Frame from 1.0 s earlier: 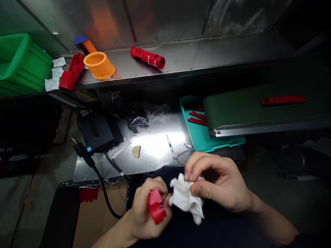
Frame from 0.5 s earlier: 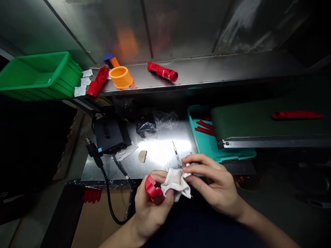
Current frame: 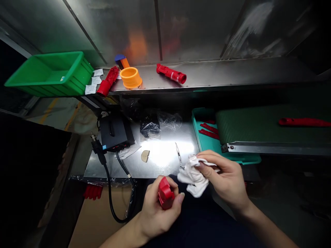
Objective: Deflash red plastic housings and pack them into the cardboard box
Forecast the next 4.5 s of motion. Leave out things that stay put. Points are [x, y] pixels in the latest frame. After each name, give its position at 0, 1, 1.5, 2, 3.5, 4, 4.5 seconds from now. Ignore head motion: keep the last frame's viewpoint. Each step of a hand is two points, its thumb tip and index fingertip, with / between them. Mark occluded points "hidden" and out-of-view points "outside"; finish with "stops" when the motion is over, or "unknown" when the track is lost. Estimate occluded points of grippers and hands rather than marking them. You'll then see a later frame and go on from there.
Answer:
red plastic housing: [165, 194] [192, 227] [191, 234] [181, 214] [203, 240] [175, 200] [178, 174]
white wiping cloth: [195, 176] [181, 206] [183, 213] [208, 217] [206, 232] [193, 203] [185, 160]
left hand: [180, 195]/[178, 191] [185, 217]/[184, 218] [186, 219]/[187, 217] [192, 219]/[185, 212] [191, 211]/[188, 219] [191, 208]/[181, 203] [180, 178]/[174, 176]
right hand: [194, 167]/[191, 165] [186, 209]/[181, 217] [194, 214]/[184, 211] [200, 201]/[192, 191] [206, 233]/[200, 227] [202, 219]/[195, 190] [186, 156]/[181, 156]

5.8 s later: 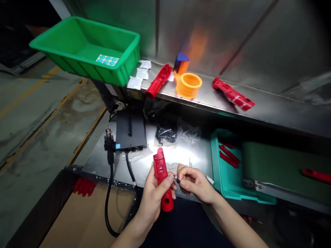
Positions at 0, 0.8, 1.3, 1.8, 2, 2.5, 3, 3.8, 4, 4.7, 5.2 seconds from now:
red plastic housing: [163, 179] [212, 192] [232, 201] [221, 204] [216, 205] [209, 208] [190, 197] [177, 195] [176, 192] [193, 192] [227, 204]
small black clip: [177, 180] [232, 192] [269, 215] [244, 222] [234, 225] [211, 231] [208, 223] [194, 222] [189, 218] [196, 205] [232, 221]
beige-handled cutting pliers: hidden hidden hidden hidden hidden hidden hidden hidden hidden [204, 190] [226, 194]
left hand: [174, 174]/[167, 161] [235, 198]/[214, 179] [256, 211]/[229, 178] [218, 190]/[225, 184] [214, 192]/[224, 188] [206, 196]/[219, 192] [194, 207]/[189, 181] [189, 212]/[179, 187] [187, 216]/[180, 182] [195, 182]/[192, 173] [228, 187]/[225, 189]
right hand: [182, 182]/[181, 182] [246, 194]/[238, 189] [267, 217]/[269, 215] [240, 232]/[223, 220] [231, 233]/[219, 228] [212, 235]/[213, 235] [204, 224]/[205, 216] [192, 224]/[194, 212] [192, 217]/[194, 196] [204, 192]/[206, 183] [237, 197]/[221, 196]

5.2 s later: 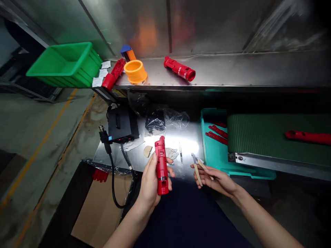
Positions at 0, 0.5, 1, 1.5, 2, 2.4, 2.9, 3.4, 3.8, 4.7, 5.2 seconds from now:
red plastic housing: [162, 166] [169, 168] [157, 171] [141, 174] [139, 175] [140, 175] [139, 172] [126, 169] [131, 166] [130, 165] [142, 162]
white wiping cloth: [172, 154] [172, 154] [172, 154] [172, 154] [172, 154] [172, 154] [172, 154] [172, 154] [172, 154] [170, 156] [166, 159]
small black clip: [163, 178] [170, 182] [157, 185] [141, 188] hidden hidden hidden [125, 183] [132, 180] [133, 179] [135, 181]
beige-handled cutting pliers: [199, 169] [183, 179] [175, 179] [167, 180] [164, 181] [163, 179] [163, 175] [188, 169] [181, 168] stops
left hand: [159, 152]/[169, 157] [166, 153]/[174, 157] [154, 156]/[163, 159] [137, 160]/[149, 163] [136, 162]/[146, 166] [140, 162]/[149, 164] [138, 158]/[147, 160] [119, 155]/[136, 158] [124, 154]/[141, 159] [119, 154]/[139, 156] [131, 158]/[146, 146]
right hand: [202, 168]/[191, 170] [192, 182]/[187, 175] [180, 182]/[179, 175] [166, 185]/[167, 176] [169, 185]/[164, 175] [168, 183]/[161, 173] [169, 178]/[165, 174] [185, 176]/[182, 174] [178, 169]/[182, 164] [166, 151]/[167, 149] [143, 178]/[150, 172]

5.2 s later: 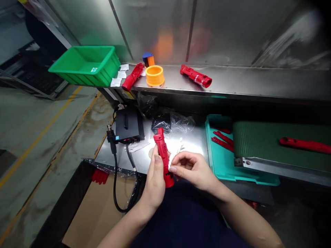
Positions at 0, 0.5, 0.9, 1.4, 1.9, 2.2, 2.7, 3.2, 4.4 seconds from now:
red plastic housing: [164, 158] [156, 162] [144, 168] [151, 163] [155, 165] [184, 172] [205, 187] [158, 167] [201, 172]
white wiping cloth: [172, 161] [166, 162] [164, 159] stops
small black clip: [157, 175] [160, 177] [145, 186] hidden hidden hidden hidden hidden hidden
slim craft knife: [186, 153] [186, 153] [186, 153] [186, 153] [186, 153] [186, 153] [186, 153] [186, 153] [282, 199]
left hand: [156, 153]/[165, 144] [143, 155]/[163, 152] [148, 165]/[153, 155] [166, 180]/[167, 167] [164, 160]/[165, 155] [196, 169]/[192, 164] [214, 176]/[206, 174] [171, 180]/[173, 162] [228, 199]/[225, 158]
right hand: [169, 172]/[172, 167] [166, 169]/[167, 161] [170, 151]/[171, 150] [147, 162]/[148, 151] [200, 183]/[201, 185] [235, 189]/[236, 188] [190, 165]/[190, 163] [184, 145]/[186, 143] [222, 184]/[224, 170]

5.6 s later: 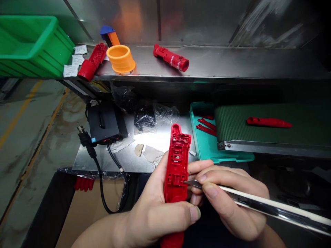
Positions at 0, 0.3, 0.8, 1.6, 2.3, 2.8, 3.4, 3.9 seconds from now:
red plastic housing: [176, 183] [176, 183] [177, 185] [171, 166] [160, 168] [156, 176] [156, 173] [137, 184]
slim craft knife: [259, 205] [260, 206] [261, 206] [228, 220] [204, 230] [211, 235] [204, 239] hidden
left hand: [203, 220]/[204, 163] [203, 218]/[205, 162] [204, 219]/[204, 161] [210, 200]/[191, 157] [204, 204]/[175, 153] [192, 193]/[170, 160] [195, 199]/[170, 160] [181, 185]/[145, 167]

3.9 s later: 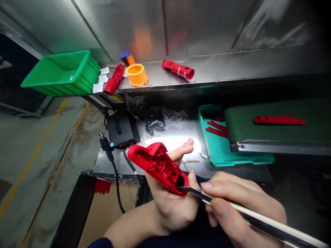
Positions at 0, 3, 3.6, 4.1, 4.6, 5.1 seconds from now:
red plastic housing: [160, 168] [158, 169] [164, 163] [153, 148] [168, 160] [255, 216]
slim craft knife: hidden [253, 204] [257, 198] [198, 160] [187, 146] [187, 146]
left hand: [195, 173]/[166, 152] [197, 171]/[173, 143] [193, 179]/[186, 156] [159, 158]/[156, 143] [176, 158]/[172, 148] [262, 202]/[245, 193]

